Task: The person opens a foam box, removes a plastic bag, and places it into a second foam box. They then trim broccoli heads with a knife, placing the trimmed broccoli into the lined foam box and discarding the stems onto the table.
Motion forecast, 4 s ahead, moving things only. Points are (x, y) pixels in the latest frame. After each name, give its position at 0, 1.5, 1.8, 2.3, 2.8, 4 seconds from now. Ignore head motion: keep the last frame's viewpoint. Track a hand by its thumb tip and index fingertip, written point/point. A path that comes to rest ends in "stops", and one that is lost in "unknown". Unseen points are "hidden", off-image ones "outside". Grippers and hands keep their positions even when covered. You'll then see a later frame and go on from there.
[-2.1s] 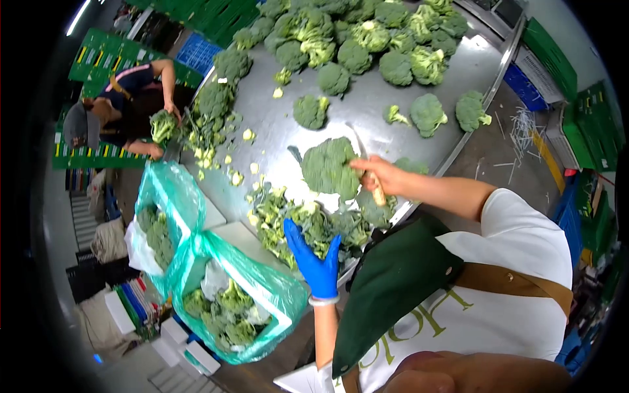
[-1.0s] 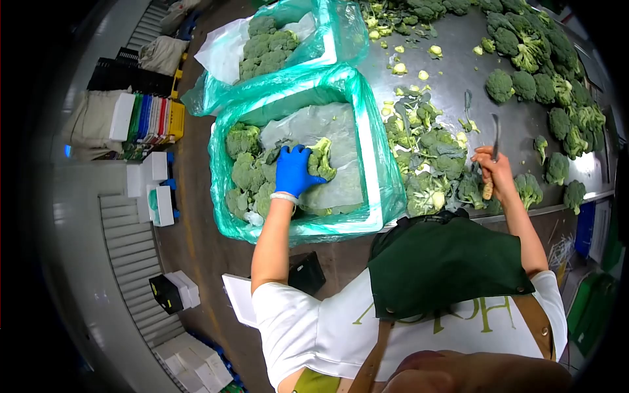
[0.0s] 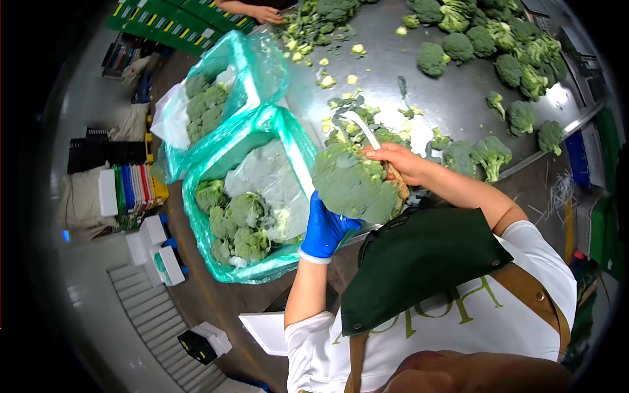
curved knife with wooden handle: (379, 150) (431, 100) (379, 146) (365, 167) (364, 179) (420, 148)
leafy broccoli head: (247, 209) (247, 209) (246, 211) (247, 213) (344, 208) (393, 155)
left hand: (329, 190)/(352, 176) (251, 225)/(251, 219) (254, 216)/(224, 200) (245, 229)/(225, 214) (329, 216)/(332, 194) (417, 191)/(371, 144)
right hand: (364, 153)/(356, 156) (424, 112)/(416, 107) (378, 155)/(367, 150) (357, 181)/(348, 170) (358, 195)/(346, 172) (412, 151)/(409, 161)

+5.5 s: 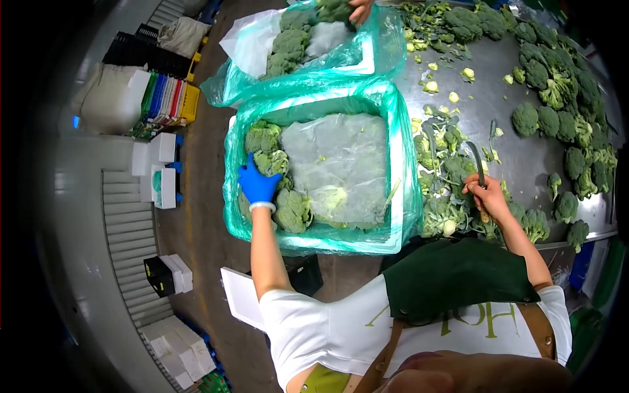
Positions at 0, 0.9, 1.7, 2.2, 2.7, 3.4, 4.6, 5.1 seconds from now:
curved knife with wooden handle: (482, 181) (468, 221) (499, 216) (493, 211) (490, 213) (496, 201) (503, 194) (516, 220)
broccoli head with thick stalk: (271, 166) (420, 234) (414, 212) (412, 209) (395, 200) (404, 188) (378, 183) (402, 197)
left hand: (279, 175)/(251, 154) (429, 241)/(422, 209) (439, 232)/(427, 180) (441, 242)/(443, 192) (431, 247)/(444, 232) (439, 236)/(452, 220) (412, 199)/(387, 179) (456, 212)/(449, 186)
right hand: (471, 185)/(467, 183) (478, 218)/(481, 208) (508, 205)/(506, 192) (500, 211)/(497, 200) (499, 211)/(497, 198) (493, 204)/(478, 211) (506, 196)/(504, 193) (518, 221)/(518, 210)

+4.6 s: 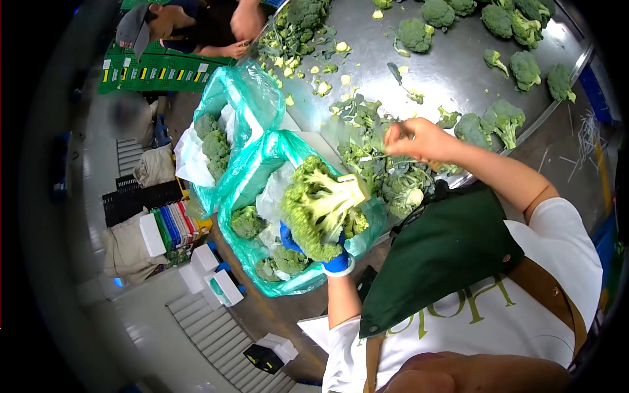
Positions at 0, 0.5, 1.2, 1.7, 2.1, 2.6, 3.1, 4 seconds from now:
curved knife with wooden handle: (391, 153) (410, 171) (413, 163) (436, 138) (449, 109) (523, 16) (467, 52) (375, 162)
broccoli head with thick stalk: (320, 206) (339, 205) (355, 179) (368, 160) (405, 122) outside hidden hidden
broad broccoli head: (247, 222) (247, 222) (247, 222) (247, 222) (247, 222) (247, 222) (247, 222) (263, 230)
left hand: (324, 215)/(291, 218) (343, 210)/(307, 205) (373, 192)/(324, 182) (379, 175)/(337, 159) (409, 165)/(364, 122) (354, 176)/(339, 160) (275, 208)/(264, 205) (269, 244)/(250, 241)
right hand: (393, 153)/(394, 150) (419, 167)/(402, 162) (423, 158)/(416, 147) (441, 146)/(437, 131) (434, 114)/(430, 118) outside/(523, 4) (448, 45)/(443, 39) (382, 167)/(367, 161)

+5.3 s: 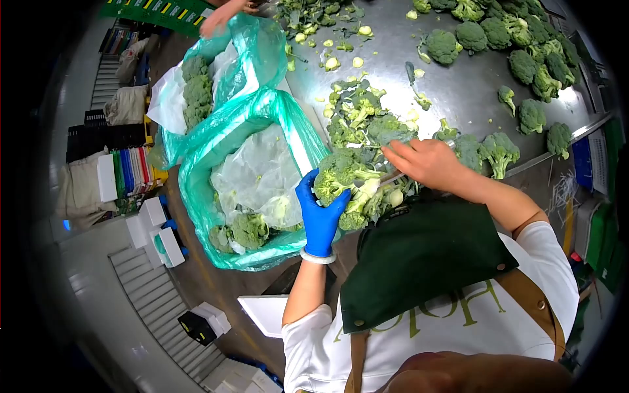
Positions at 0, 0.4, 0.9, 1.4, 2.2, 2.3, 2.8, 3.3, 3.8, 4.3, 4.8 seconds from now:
curved knife with wooden handle: (398, 176) (399, 173) (411, 123) (420, 154) (449, 141) (435, 152) (416, 162) (449, 195) (449, 196) (441, 195) (438, 191)
broad broccoli head: (349, 187) (371, 201) (371, 163) (383, 172) (394, 179) (394, 179) (400, 195) (405, 195) (408, 197) (403, 197) (400, 197)
left hand: (347, 193)/(317, 173) (361, 201)/(346, 174) (322, 172)/(339, 171) (391, 206)/(352, 136) (404, 208)/(362, 143) (406, 208)/(365, 144) (395, 204)/(378, 162) (400, 207)/(383, 159) (405, 209)/(388, 160) (398, 205)/(380, 164) (393, 202)/(377, 166)
right hand: (408, 161)/(389, 149) (407, 157)/(395, 146) (395, 130)/(388, 127) (407, 140)/(413, 156) (432, 148)/(423, 134) (425, 175)/(420, 143) (419, 192)/(413, 162) (460, 194)/(462, 182) (465, 192)/(468, 182) (461, 189)/(460, 184) (459, 189)/(451, 178)

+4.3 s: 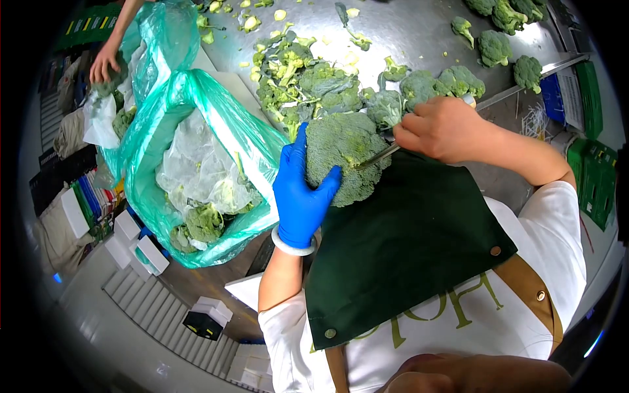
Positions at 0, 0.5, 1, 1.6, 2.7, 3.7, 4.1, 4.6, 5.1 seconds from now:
curved knife with wooden handle: (391, 149) (388, 145) (395, 128) (366, 114) (408, 107) (402, 114) (405, 109) (406, 129) (379, 109)
broad broccoli head: (346, 157) (344, 157) (344, 156) (346, 153) (363, 121) (366, 138) (364, 137) (329, 135) (328, 135)
left hand: (337, 171)/(304, 125) (333, 167)/(303, 128) (331, 166)/(303, 129) (333, 173)/(305, 129) (322, 107)/(324, 91) (361, 145)/(341, 114) (352, 144)/(335, 117) (304, 140)/(295, 120) (302, 141)/(290, 119)
right hand: (417, 139)/(415, 132) (414, 137)/(401, 126) (379, 134)/(371, 120) (362, 151)/(347, 107) (391, 104)/(395, 122) (394, 133)/(383, 109) (396, 132)/(380, 107) (395, 148)/(396, 125) (374, 132)/(358, 113)

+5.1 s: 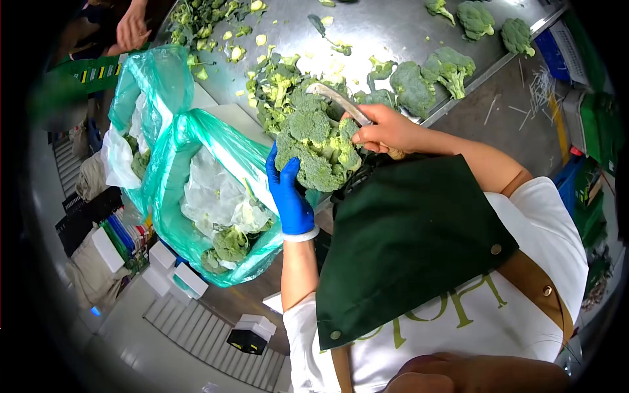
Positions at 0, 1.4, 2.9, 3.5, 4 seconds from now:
curved knife with wooden handle: (358, 115) (354, 114) (352, 144) (313, 105) (318, 152)
broad broccoli head: (314, 150) (291, 165) (319, 175) (296, 182) (303, 191)
left hand: (292, 161)/(280, 142) (263, 183)/(283, 164) (307, 193)/(295, 182) (274, 214)/(276, 188) (276, 207)/(274, 182)
right hand: (355, 139)/(340, 123) (370, 108)/(361, 101) (355, 146)/(337, 132) (301, 129)/(283, 101) (329, 120)/(317, 113)

